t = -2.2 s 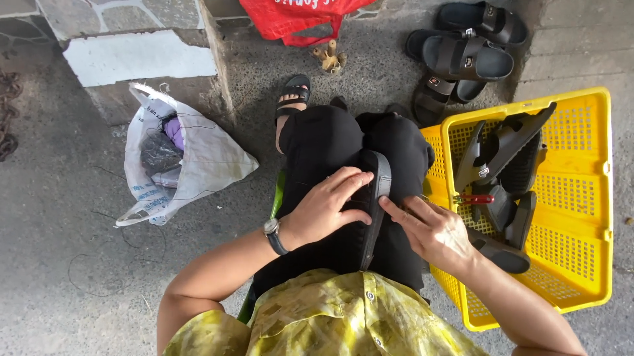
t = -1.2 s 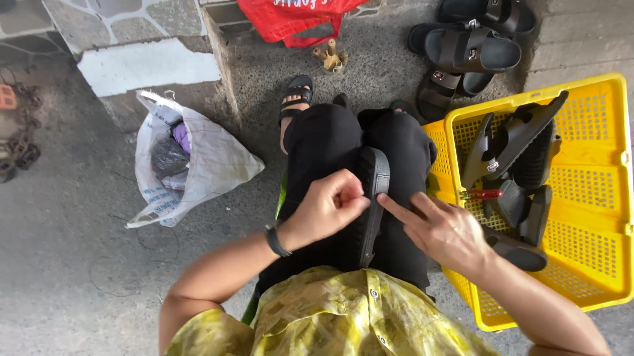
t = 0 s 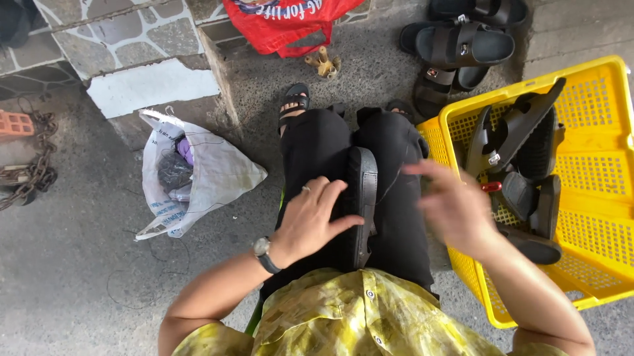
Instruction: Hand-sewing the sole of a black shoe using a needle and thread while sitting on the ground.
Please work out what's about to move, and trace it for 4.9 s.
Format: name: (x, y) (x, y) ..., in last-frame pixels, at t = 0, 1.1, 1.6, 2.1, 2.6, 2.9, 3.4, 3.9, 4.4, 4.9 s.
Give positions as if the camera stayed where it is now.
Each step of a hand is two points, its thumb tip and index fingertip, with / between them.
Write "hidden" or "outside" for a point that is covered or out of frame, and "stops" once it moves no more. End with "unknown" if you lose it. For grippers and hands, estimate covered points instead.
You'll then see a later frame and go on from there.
wooden-handled sewing awl: hidden (397, 213) (393, 200) (374, 198) (373, 203) (380, 203) (392, 202) (395, 195) (391, 201) (386, 209)
black sewing thread: (391, 183) (349, 172) hidden hidden hidden hidden (293, 204) (390, 208) (298, 200) (297, 203)
left hand: (361, 220)/(343, 199) (334, 117)/(355, 147) (354, 210)/(352, 174) (361, 210)/(357, 178) (344, 212)/(348, 203) (365, 210)/(356, 201) (378, 211)/(376, 208) (378, 211)/(378, 208) (375, 213)/(365, 212) (369, 218)/(362, 218)
right hand: (428, 208)/(422, 182) (376, 212)/(370, 205) (395, 207)/(372, 194) (376, 208)/(362, 195) (370, 213)/(367, 199) (412, 214)/(388, 194) (398, 210)/(390, 201) (408, 203)/(402, 202) (402, 206)/(396, 201) (393, 213)/(391, 213)

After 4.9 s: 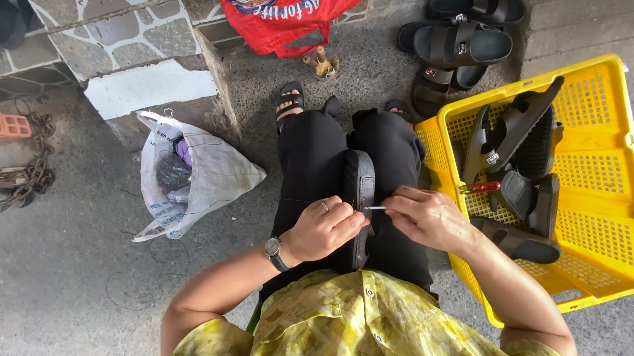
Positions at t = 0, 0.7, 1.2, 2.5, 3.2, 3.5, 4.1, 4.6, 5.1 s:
wooden-handled sewing awl: (382, 208) (400, 220) (382, 199) (371, 195) (374, 198) (375, 199) (371, 213) (377, 203) (387, 206)
black sewing thread: (293, 202) (404, 187) (339, 173) hidden hidden hidden hidden hidden hidden
left hand: (365, 217)/(359, 217) (341, 185)/(353, 198) (318, 110)/(310, 120) (350, 210)/(336, 208) (360, 204)/(376, 190) (360, 212)/(359, 213) (356, 214)/(350, 216) (350, 208)/(337, 211) (350, 211)/(335, 191)
right hand: (390, 211)/(388, 212) (390, 219)/(379, 209) (387, 204)/(372, 187) (378, 203)/(368, 194) (426, 206)/(393, 196) (391, 209)/(379, 203) (390, 219)/(379, 213) (376, 210)/(369, 189) (381, 207)/(372, 211)

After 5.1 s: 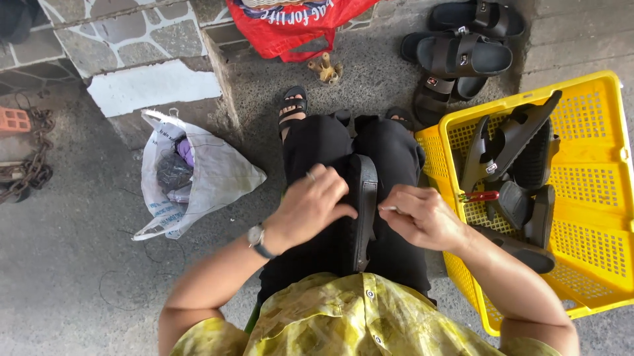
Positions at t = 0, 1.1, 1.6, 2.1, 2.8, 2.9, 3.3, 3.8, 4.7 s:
wooden-handled sewing awl: (393, 209) (375, 190) (372, 192) (373, 192) (374, 192) (375, 192) hidden hidden (400, 213)
left hand: (356, 213)/(341, 193) (359, 206)/(353, 175) (360, 209)/(354, 180) (361, 209)/(355, 181) (354, 215)/(349, 210) (348, 204)/(359, 201) (355, 198)/(344, 181) (365, 200)/(375, 176) (351, 196)/(342, 201)
right hand: (387, 210)/(378, 213) (393, 192)/(368, 182) (398, 195)/(370, 184) (392, 197)/(370, 188) (380, 201)/(370, 186) (380, 202)/(372, 186) (380, 202)/(368, 187) (435, 201)/(405, 180) (390, 209)/(381, 201)

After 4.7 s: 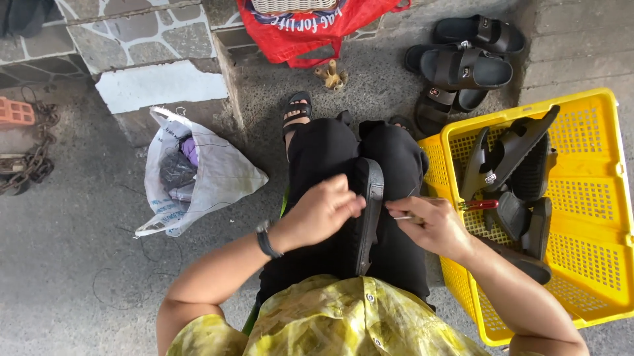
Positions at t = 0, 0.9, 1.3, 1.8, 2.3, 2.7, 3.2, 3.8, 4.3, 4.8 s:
wooden-handled sewing awl: (406, 218) (386, 189) hidden hidden hidden (377, 192) (383, 191) (389, 190) (385, 202) (398, 178)
black sewing thread: (409, 193) (340, 179) hidden hidden hidden hidden hidden hidden hidden hidden
left hand: (359, 198)/(349, 203) (305, 140)/(302, 133) (360, 207)/(357, 176) (364, 209)/(360, 181) (364, 209)/(359, 183) (358, 211)/(342, 208) (361, 202)/(355, 192) (375, 207)/(365, 207) (367, 210)/(362, 208) (347, 189)/(334, 203)
right hand: (396, 213)/(388, 205) (400, 191)/(382, 179) (399, 192)/(375, 184) (406, 189)/(377, 184) (387, 192)/(368, 187) (380, 198)/(375, 189) (397, 198)/(378, 184) (403, 198)/(397, 193) (392, 196)/(383, 183) (376, 175)/(370, 168)

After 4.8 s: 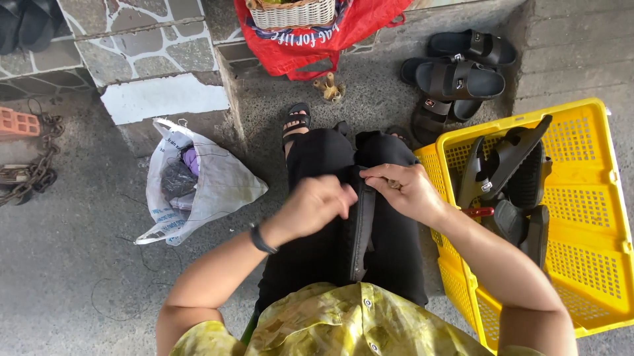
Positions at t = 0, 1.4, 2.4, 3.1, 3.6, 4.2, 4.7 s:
wooden-handled sewing awl: (394, 184) (387, 187) hidden (377, 199) hidden hidden (414, 216)
left hand: (344, 195)/(332, 209) (355, 208)/(325, 197) (363, 215)/(359, 180) (333, 172)/(321, 178) (343, 206)/(352, 206) (373, 209)/(365, 189) (372, 199)/(371, 201)
right hand: (372, 181)/(366, 174) (370, 179)/(366, 172) (399, 199)/(374, 190) (380, 207)/(375, 196) (381, 208)/(375, 193) (434, 213)/(404, 191) (389, 228)/(395, 199)

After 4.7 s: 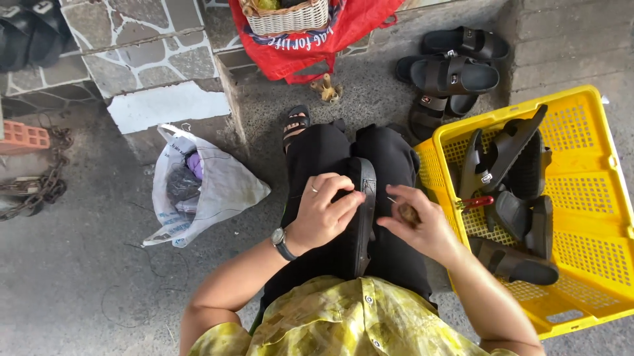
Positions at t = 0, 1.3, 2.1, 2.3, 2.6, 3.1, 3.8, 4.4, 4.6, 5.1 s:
black sandal: (362, 217) (359, 219) (357, 216) (353, 217) (353, 217) (355, 220) (368, 220) (382, 218) (377, 216) (371, 220)
wooden-handled sewing awl: (406, 212) (395, 191) (388, 206) (385, 210) (386, 212) (395, 198) (488, 175) (464, 191) (460, 195) (446, 208)
red thread snips: (477, 202) (477, 202) (477, 202) (477, 202) (477, 202) (477, 202) hidden hidden hidden (421, 193)
black sewing thread: hidden (365, 182) (358, 194) (319, 170) (341, 182) (342, 186) hidden hidden hidden (392, 182)
left hand: (363, 196)/(362, 198) (363, 190)/(360, 185) (356, 200)/(340, 203) (282, 154)/(297, 176) (310, 166)/(333, 170) (356, 205)/(326, 187) (375, 190)/(373, 165) (374, 178)/(373, 173) (356, 170)/(351, 142) (394, 186)/(387, 167)
right hand: (382, 225)/(386, 196) (372, 185)/(372, 176) (370, 205)/(374, 180) (367, 212)/(369, 188) (369, 214)/(372, 191) (378, 198)/(383, 175) (477, 191)/(500, 175) (463, 202)/(466, 195) (487, 194)/(494, 182) (421, 203)/(426, 185)

